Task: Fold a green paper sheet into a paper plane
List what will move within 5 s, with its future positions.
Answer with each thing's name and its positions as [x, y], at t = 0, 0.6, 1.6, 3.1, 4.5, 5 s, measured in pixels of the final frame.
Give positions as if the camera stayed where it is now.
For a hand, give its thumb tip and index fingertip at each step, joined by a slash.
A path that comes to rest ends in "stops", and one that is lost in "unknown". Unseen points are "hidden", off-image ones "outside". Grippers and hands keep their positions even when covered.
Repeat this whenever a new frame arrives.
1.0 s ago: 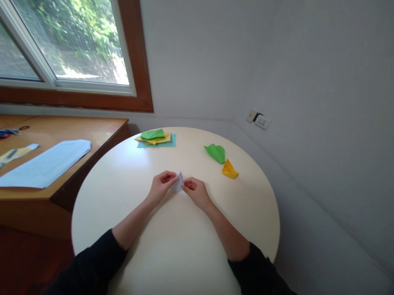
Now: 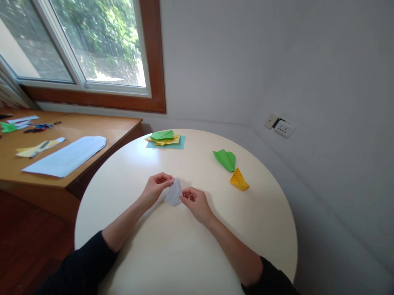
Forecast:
right hand: [180, 197]/[180, 196] [179, 197]/[179, 197] [175, 202]/[176, 203] stops

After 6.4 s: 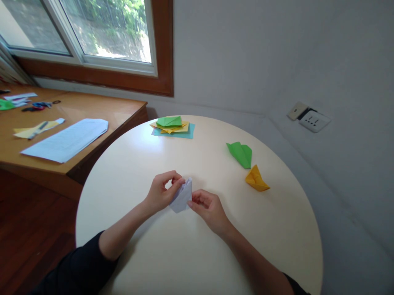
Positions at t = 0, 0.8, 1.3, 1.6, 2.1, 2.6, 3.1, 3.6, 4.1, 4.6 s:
white folded origami paper: [183, 197] [183, 197] [182, 196] [186, 190] [196, 181] [197, 181] [197, 179] [198, 178] [197, 185] [197, 187]
left hand: [183, 179]/[180, 188] [183, 180]/[182, 188] [178, 175]/[181, 182] [174, 172]/[175, 175] [192, 187]/[177, 154] [193, 184]/[184, 159] [193, 186]/[186, 160] [193, 185]/[191, 169] [191, 187]/[194, 188] [193, 188]/[193, 189]
right hand: [187, 202]/[188, 202] [186, 202]/[187, 202] [186, 202]/[187, 202] [191, 197]/[191, 197] [201, 187]/[205, 180] [199, 190]/[210, 171] [199, 190]/[203, 175] [203, 189]/[202, 184] [203, 191]/[201, 192] [202, 192]/[201, 195]

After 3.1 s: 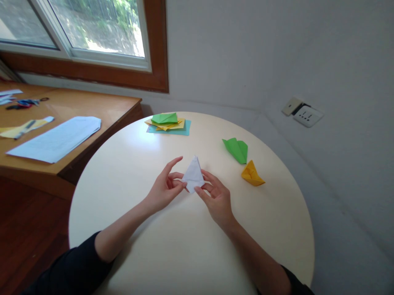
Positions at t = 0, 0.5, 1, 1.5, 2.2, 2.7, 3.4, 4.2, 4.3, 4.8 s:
left hand: [189, 183]/[181, 157] [189, 182]/[186, 166] [187, 184]/[190, 185] [189, 185]/[189, 186] [187, 183]/[173, 183] [187, 182]/[180, 180] [186, 184]/[190, 183] stops
right hand: [195, 187]/[199, 171] [199, 186]/[199, 181] [199, 187]/[197, 188] [199, 189]/[197, 192] [201, 186]/[204, 179] [201, 188]/[198, 188] [198, 189]/[195, 186] [200, 185]/[197, 180] stops

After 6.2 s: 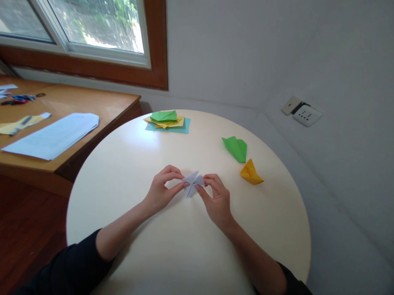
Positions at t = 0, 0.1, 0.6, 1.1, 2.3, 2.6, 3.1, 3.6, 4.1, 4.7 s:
white folded origami paper: [193, 183] [193, 183] [194, 183] [194, 181] [188, 178] [186, 178] [188, 178] [190, 179] stops
left hand: [187, 183]/[186, 182] [187, 183]/[186, 182] [189, 184]/[185, 187] [192, 187]/[191, 187] [192, 182]/[189, 184] [191, 180]/[185, 175] [193, 184]/[186, 174] [196, 187]/[188, 175] [196, 189]/[188, 177] [198, 192]/[189, 178]
right hand: [197, 185]/[197, 185] [197, 184]/[197, 186] [197, 185]/[196, 188] [196, 186]/[195, 190] [197, 183]/[195, 189] [197, 183]/[195, 189] [193, 185]/[193, 188] [192, 185]/[193, 190] [193, 185]/[196, 192] [196, 182]/[203, 195]

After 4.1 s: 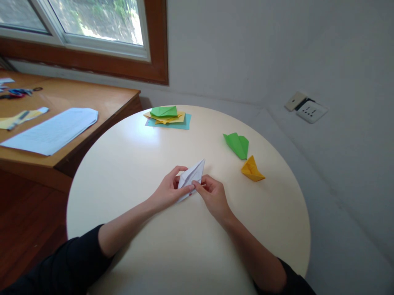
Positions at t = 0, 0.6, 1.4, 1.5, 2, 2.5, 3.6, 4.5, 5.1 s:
white folded origami paper: [191, 178] [192, 179] [192, 179] [192, 179] [190, 179] [193, 179] [188, 204] [181, 196] [175, 191]
left hand: [197, 186]/[189, 173] [198, 189]/[190, 174] [198, 188]/[189, 174] [197, 185]/[190, 174] [197, 189]/[189, 174] [196, 197]/[190, 175] [190, 211]/[188, 208] [186, 197]/[184, 193] [181, 194]/[180, 190]
right hand: [193, 181]/[197, 188] [197, 179]/[204, 191] [196, 180]/[201, 190] [196, 179]/[200, 190] [193, 182]/[196, 190] [195, 182]/[200, 189] [193, 201]/[195, 202] [195, 206]/[193, 196] [182, 206]/[179, 199]

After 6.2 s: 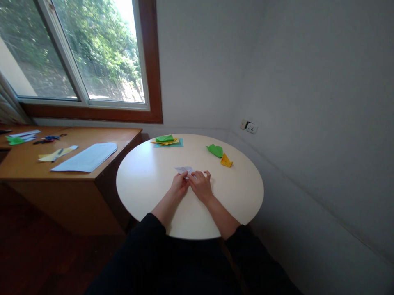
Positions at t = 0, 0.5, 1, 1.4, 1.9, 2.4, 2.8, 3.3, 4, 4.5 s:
white folded origami paper: [185, 171] [186, 172] [186, 172] [187, 171] [190, 171] [193, 171] [195, 177] stops
left hand: [189, 172]/[186, 171] [189, 172]/[187, 171] [190, 173]/[188, 171] [191, 173]/[189, 172] [194, 174]/[193, 173] [199, 176]/[198, 174] [197, 178]/[195, 172] stops
right hand: [190, 178]/[187, 177] [191, 177]/[191, 178] [188, 179]/[188, 177] [190, 177]/[189, 178] [193, 176]/[192, 178] [194, 176]/[195, 179] [197, 174]/[199, 174] stops

